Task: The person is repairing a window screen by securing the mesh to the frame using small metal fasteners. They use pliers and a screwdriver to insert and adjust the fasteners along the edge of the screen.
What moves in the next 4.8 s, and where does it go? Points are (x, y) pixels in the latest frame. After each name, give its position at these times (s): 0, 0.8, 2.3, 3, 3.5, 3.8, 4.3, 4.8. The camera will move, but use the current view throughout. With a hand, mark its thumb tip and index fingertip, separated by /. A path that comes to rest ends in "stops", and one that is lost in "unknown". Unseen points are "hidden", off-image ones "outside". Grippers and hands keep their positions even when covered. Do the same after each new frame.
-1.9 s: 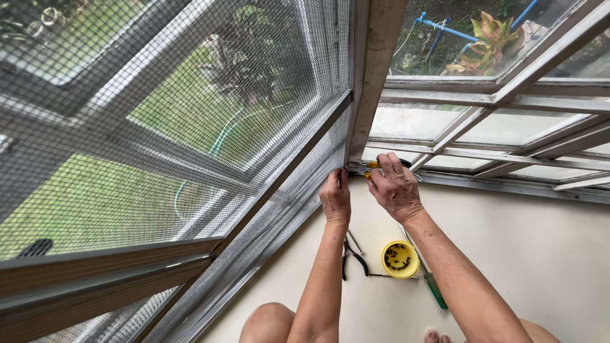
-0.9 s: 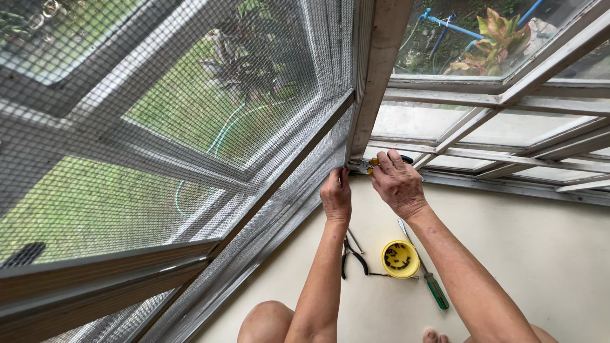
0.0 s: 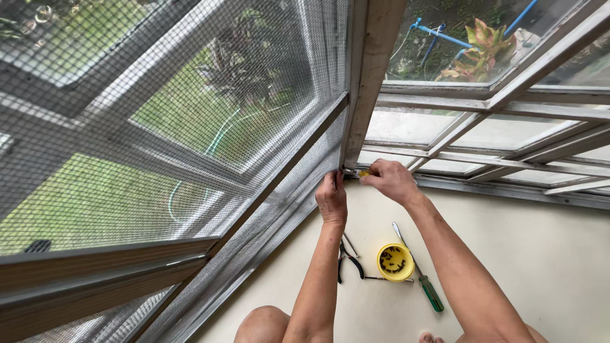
yellow-handled pliers: (363, 173) (373, 177) (381, 218) stops
right hand: (363, 181)/(373, 179) (371, 190)/(378, 180) (351, 167)/(351, 167) (352, 167)/(352, 166) (351, 167)/(351, 166) stops

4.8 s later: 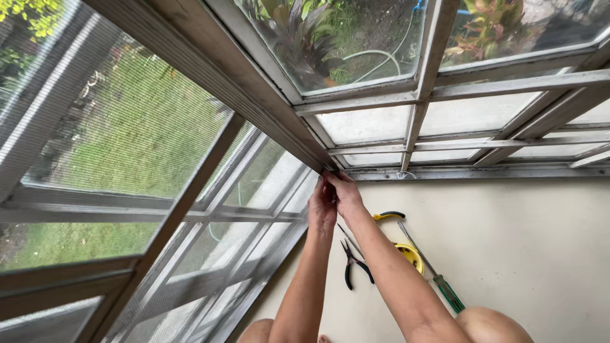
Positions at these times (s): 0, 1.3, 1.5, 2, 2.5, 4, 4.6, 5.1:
green-handled screwdriver: (434, 272) (434, 272) (426, 266) (430, 239) (384, 200) (384, 197) (383, 198) (388, 201)
right hand: (328, 173)/(328, 170) (415, 247)/(426, 240) (413, 253)/(414, 248) (413, 231)/(417, 227) (360, 194)/(362, 190) (358, 189)/(361, 186) (356, 188)/(359, 186) (350, 184)/(361, 190)

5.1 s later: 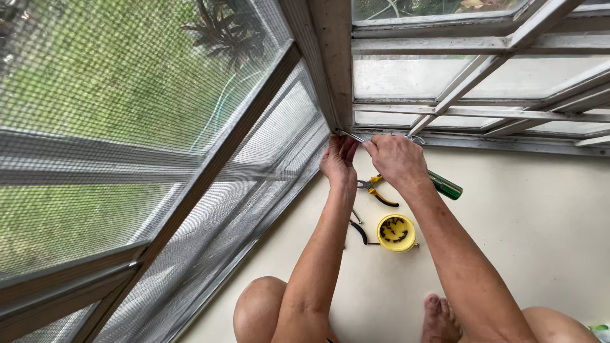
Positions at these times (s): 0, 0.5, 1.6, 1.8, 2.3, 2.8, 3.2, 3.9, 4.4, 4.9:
green-handled screwdriver: (402, 166) (406, 167) (400, 166) (401, 167) (402, 166) (402, 165) (402, 165) (400, 173) (383, 174) (364, 190)
left hand: (333, 136)/(340, 137) (332, 137)/(337, 137) (331, 138)/(338, 137) (330, 138)/(337, 137) (332, 137)/(338, 135) (332, 138)/(338, 136) (334, 138)/(345, 136) (349, 142)/(356, 142) (348, 142)/(350, 146) (347, 140)/(344, 151)
right hand: (365, 144)/(375, 151) (373, 154)/(378, 148) (370, 152)/(374, 145) (371, 155)/(375, 149) (369, 152)/(373, 148) (366, 149)/(372, 149) (362, 147)/(371, 149) (361, 149)/(363, 158) (356, 148)/(364, 163) (352, 147)/(358, 165)

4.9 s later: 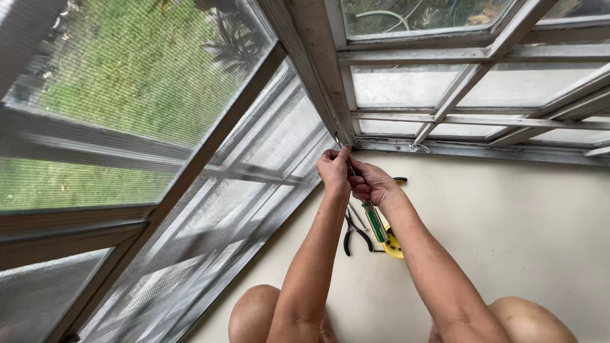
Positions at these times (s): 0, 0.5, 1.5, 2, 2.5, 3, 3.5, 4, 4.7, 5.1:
green-handled screwdriver: (364, 195) (378, 192) (393, 170) (393, 166) (397, 168) (396, 167) (394, 168) (389, 168) (387, 168) (398, 161)
left hand: (347, 148)/(344, 158) (339, 141)/(341, 141) (337, 144)/(338, 150) (339, 143)/(339, 146) (337, 140)/(340, 142) (337, 140)/(339, 144) (337, 139)/(340, 143) (340, 141)/(352, 139) (342, 140)/(349, 139) (338, 140)/(344, 140)
right hand: (352, 154)/(357, 171) (356, 157)/(362, 175) (380, 165)/(381, 167) (383, 160)/(383, 160) (384, 161)/(382, 160) (381, 161)/(380, 163) (379, 160)/(377, 162) (374, 158)/(375, 170) (374, 165)/(376, 166) (377, 160)/(381, 153)

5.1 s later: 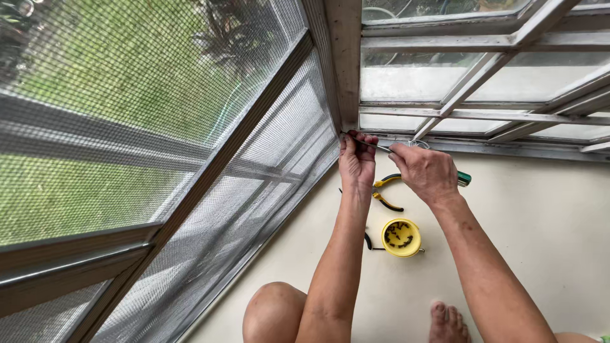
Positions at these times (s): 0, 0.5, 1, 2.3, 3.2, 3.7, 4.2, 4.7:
green-handled screwdriver: (412, 159) (414, 161) (405, 158) (401, 197) (392, 196) (436, 208) (441, 205) (441, 205)
left hand: (347, 135)/(353, 135) (348, 132)/(356, 132) (351, 142)/(363, 130) (349, 133)/(359, 133) (345, 131)/(353, 131) (346, 133)/(349, 140) (348, 143)/(346, 152) (341, 156)/(338, 141)
right hand: (390, 157)/(395, 150) (388, 154)/(395, 152) (387, 152)/(392, 150) (386, 184)/(381, 158) (385, 176)/(367, 170) (431, 207)/(432, 208) (362, 140)/(363, 136) (348, 136)/(349, 134)

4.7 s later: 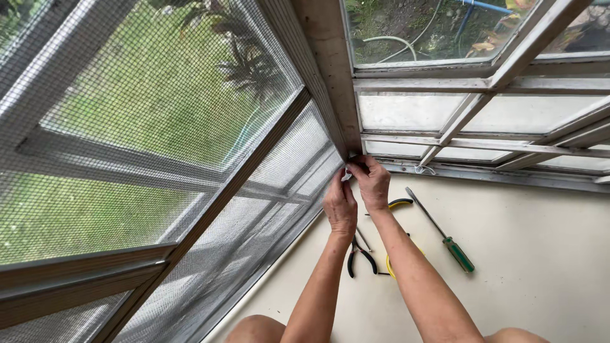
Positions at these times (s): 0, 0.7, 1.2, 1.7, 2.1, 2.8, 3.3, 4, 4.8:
left hand: (343, 182)/(341, 168) (343, 188)/(343, 168) (342, 189)/(342, 169) (346, 190)/(343, 166) (345, 189)/(347, 165) (345, 191)/(346, 164) (349, 186)/(346, 163) (347, 186)/(345, 163) (348, 193)/(349, 180)

